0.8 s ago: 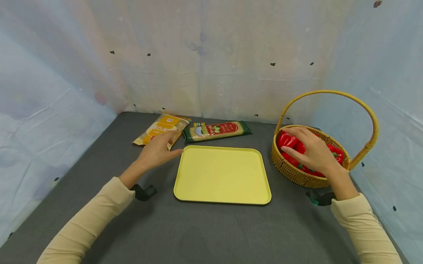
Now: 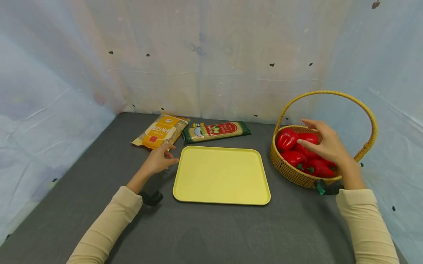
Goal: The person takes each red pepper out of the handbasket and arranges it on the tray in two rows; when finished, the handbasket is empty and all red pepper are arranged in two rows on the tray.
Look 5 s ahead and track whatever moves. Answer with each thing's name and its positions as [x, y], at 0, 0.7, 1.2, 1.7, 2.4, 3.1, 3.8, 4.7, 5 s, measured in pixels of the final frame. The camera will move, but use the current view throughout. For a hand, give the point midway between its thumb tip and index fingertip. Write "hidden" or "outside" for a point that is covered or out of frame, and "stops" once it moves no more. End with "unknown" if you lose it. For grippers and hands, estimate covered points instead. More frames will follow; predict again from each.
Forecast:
red bell pepper: [305, 150] [305, 150] [305, 150] [305, 150] [308, 147] [308, 147] [308, 139] [259, 134] [236, 136]
right hand: [299, 132] [308, 127] [312, 125] [310, 134] [307, 143] [307, 144] [307, 133] [259, 129] [235, 131]

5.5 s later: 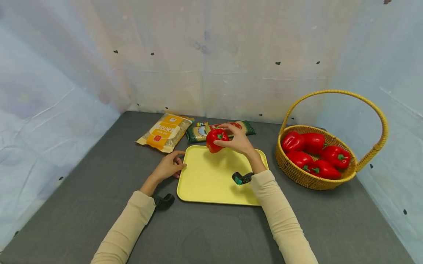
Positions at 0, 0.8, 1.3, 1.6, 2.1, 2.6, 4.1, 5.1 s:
red bell pepper: [217, 140] [207, 145] [204, 145] [203, 145] [200, 144] stops
right hand: [215, 134] [203, 139] [205, 142] [203, 142] [200, 142] [199, 141] [218, 137] [283, 125]

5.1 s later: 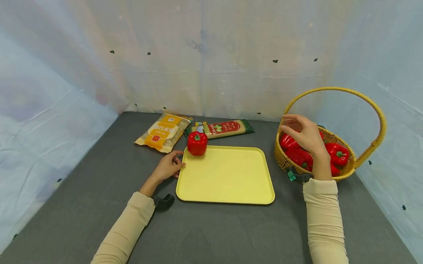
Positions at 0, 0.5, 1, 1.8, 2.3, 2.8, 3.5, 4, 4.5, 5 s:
red bell pepper: [319, 137] [319, 137] [319, 137] [319, 137] [313, 140] [313, 139] [312, 139] [316, 135] [319, 125] [301, 124]
right hand: [281, 123] [302, 118] [312, 116] [314, 124] [310, 132] [312, 136] [314, 140] [317, 130] [319, 117] [298, 117]

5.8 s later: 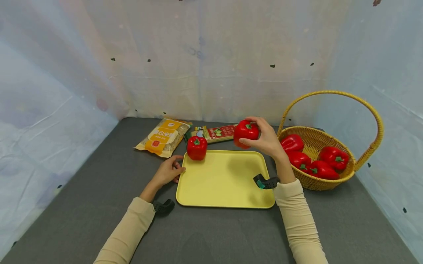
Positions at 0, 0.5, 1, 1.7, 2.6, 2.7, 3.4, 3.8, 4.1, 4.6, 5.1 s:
red bell pepper: [247, 133] [231, 144] [228, 149] stops
right hand: [241, 129] [226, 139] [223, 146] [220, 145] [223, 143] [224, 142] [244, 132] [269, 126] [284, 126] [295, 121] [299, 122]

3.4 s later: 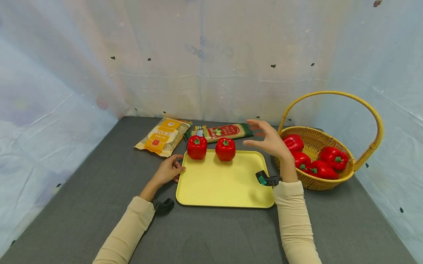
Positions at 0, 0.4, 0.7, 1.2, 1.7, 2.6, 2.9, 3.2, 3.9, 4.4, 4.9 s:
red bell pepper: [293, 144] [293, 144] [293, 144] [293, 144] [293, 144] [291, 145] [291, 145] [291, 144] [297, 136] [298, 129] [290, 134]
right hand: [245, 132] [270, 125] [284, 126] [295, 121] [299, 122] [295, 138] [295, 139] [292, 140] [295, 130] [296, 122] [288, 129]

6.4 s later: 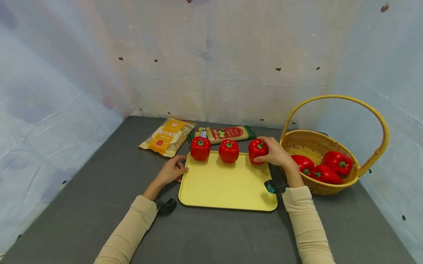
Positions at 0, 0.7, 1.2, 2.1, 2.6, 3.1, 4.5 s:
right hand: [254, 149] [254, 148] [257, 145] [291, 139] [311, 132] [327, 125] [324, 145]

